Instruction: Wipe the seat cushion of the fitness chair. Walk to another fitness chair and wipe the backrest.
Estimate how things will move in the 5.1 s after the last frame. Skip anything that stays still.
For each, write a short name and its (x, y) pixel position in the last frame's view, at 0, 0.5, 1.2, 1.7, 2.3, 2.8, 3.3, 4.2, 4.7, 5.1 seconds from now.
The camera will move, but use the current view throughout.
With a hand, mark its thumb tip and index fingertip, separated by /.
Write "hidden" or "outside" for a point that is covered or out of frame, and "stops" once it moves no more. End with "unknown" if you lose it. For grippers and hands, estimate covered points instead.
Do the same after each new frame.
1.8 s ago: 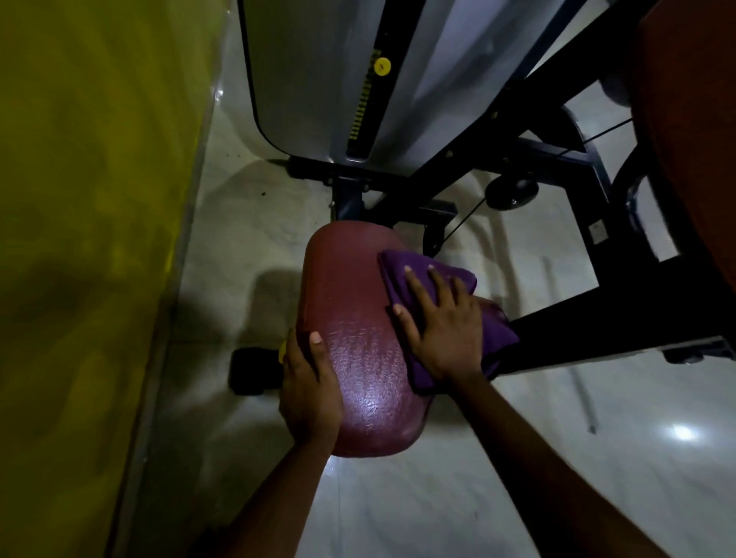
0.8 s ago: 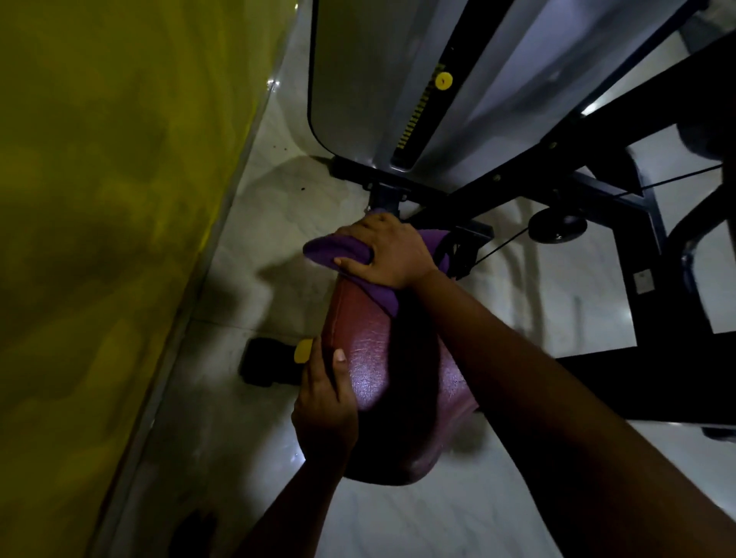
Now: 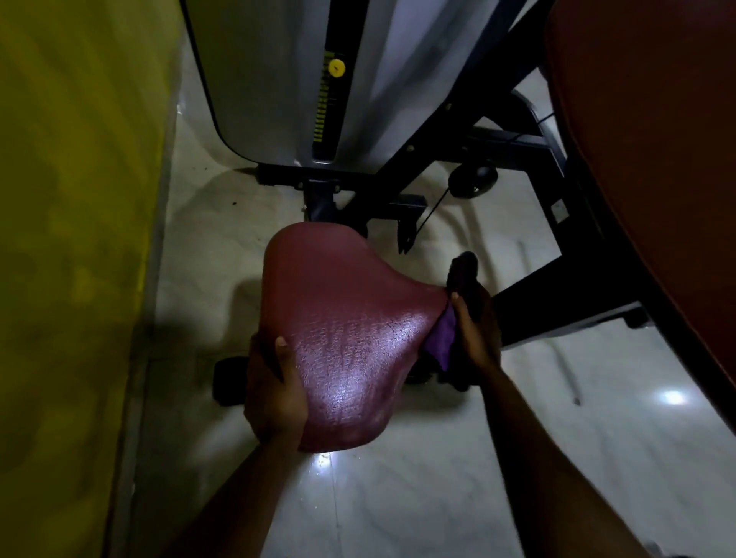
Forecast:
purple cleaning cloth: (452, 326) (395, 392) (305, 308) (399, 321) (337, 403) outside outside outside outside outside
left hand: (279, 342)/(258, 328) (274, 340)/(256, 328) (232, 323)/(268, 325) (261, 330)/(263, 325) (254, 369)/(260, 365) (346, 493)/(338, 441) outside outside outside outside
right hand: (453, 293)/(471, 286) (384, 372)/(421, 359) (265, 324)/(269, 290) (365, 322)/(369, 290) (318, 433)/(305, 378) (446, 551)/(425, 472) outside outside outside outside

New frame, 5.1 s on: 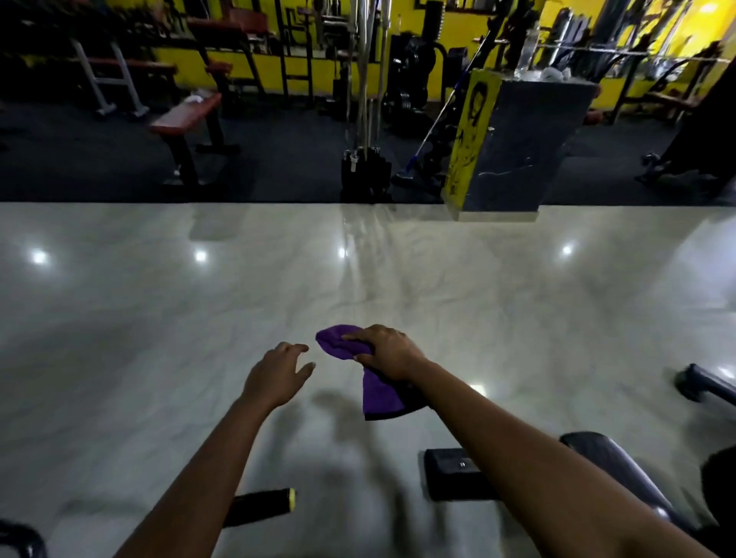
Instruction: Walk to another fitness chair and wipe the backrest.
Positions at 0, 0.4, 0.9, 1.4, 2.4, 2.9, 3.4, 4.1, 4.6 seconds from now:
purple cleaning cloth: (374, 370) (345, 293) (242, 235) (76, 190) outside outside outside hidden hidden
left hand: (312, 362)/(305, 346) (282, 293)/(274, 286) (185, 248)/(174, 248) (8, 205)/outside outside outside outside unknown
right hand: (354, 353)/(347, 332) (327, 283)/(317, 270) (220, 227)/(203, 220) (54, 186)/(33, 181) outside outside outside unknown

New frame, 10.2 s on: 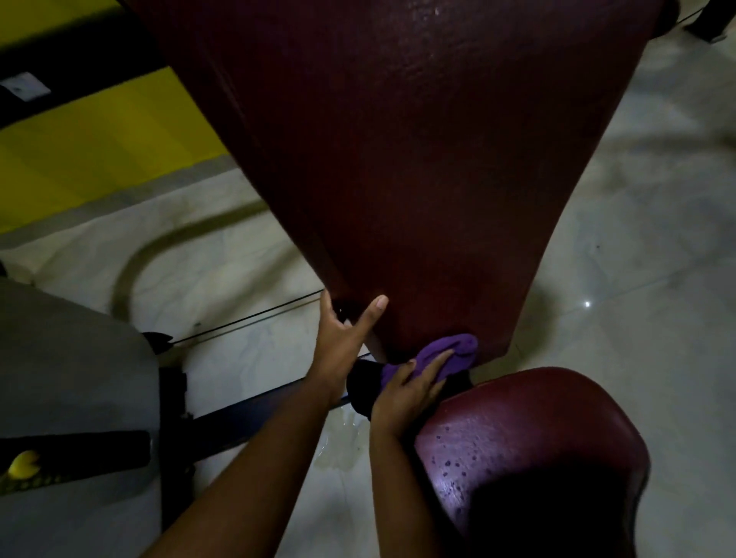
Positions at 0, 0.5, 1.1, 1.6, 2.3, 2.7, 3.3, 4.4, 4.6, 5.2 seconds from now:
purple cleaning cloth: hidden (488, 413) outside (624, 23) (576, 161) (509, 316) (546, 270) (80, 178) (102, 20) (227, 171)
left hand: (384, 299)/(350, 274) (417, 347)/(397, 299) outside outside (528, 193)/(570, 118) (484, 292)/(516, 252) (513, 305)/(515, 246) outside/(70, 88) outside (151, 56)/(225, 144)

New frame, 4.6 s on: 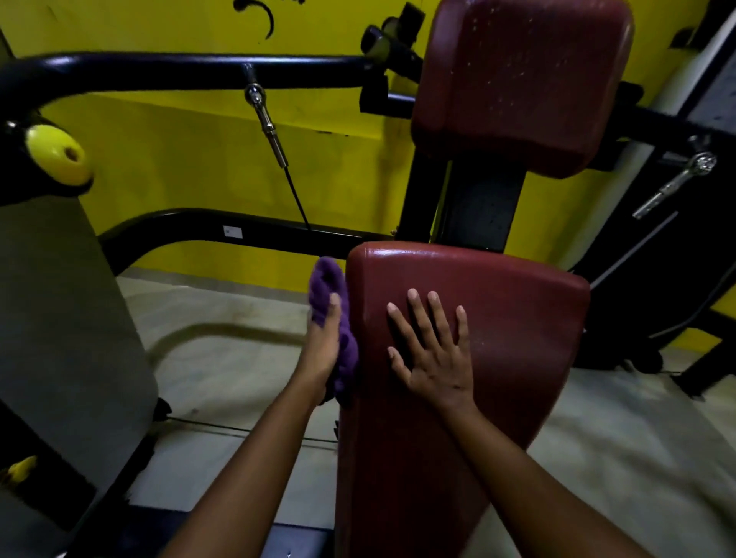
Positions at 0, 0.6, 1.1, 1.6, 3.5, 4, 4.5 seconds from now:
purple cleaning cloth: (335, 328) (337, 382) (336, 401) (340, 485) hidden hidden (433, 525)
left hand: (339, 294)/(339, 299) (345, 351)/(336, 356) (322, 382)/(321, 365) (331, 453)/(329, 443) unknown
right hand: (393, 342)/(396, 298) (392, 343)/(396, 301) (393, 434)/(386, 405) (386, 440)/(385, 415) unknown

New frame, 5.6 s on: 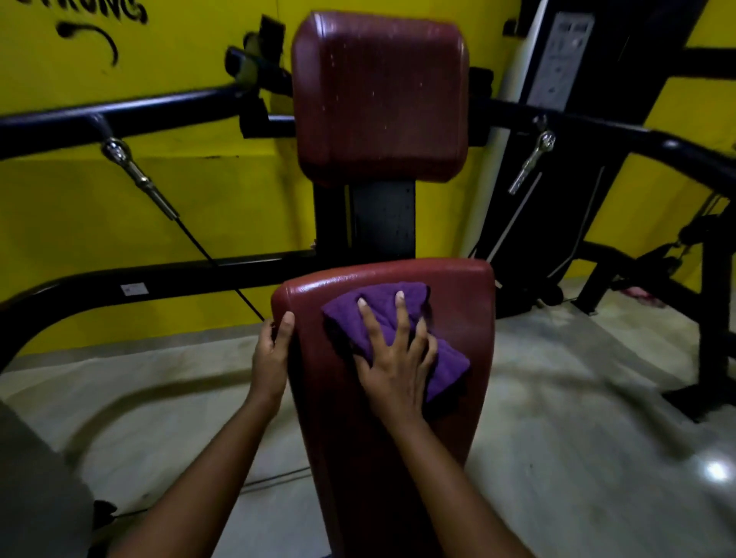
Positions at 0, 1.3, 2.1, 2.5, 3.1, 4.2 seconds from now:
purple cleaning cloth: (393, 339) (413, 268) (344, 99) (364, 48) (444, 65) (380, 160)
left hand: (292, 315)/(298, 312) (315, 245)/(319, 281) (256, 106)/(259, 109) (295, 39)/(306, 75) (316, 34)/(289, 53) (297, 67)/(324, 84)
right hand: (353, 350)/(371, 300) (374, 263)/(372, 237) (282, 112)/(288, 78) (310, 9)/outside (425, 15)/(447, 1) (342, 138)/(374, 107)

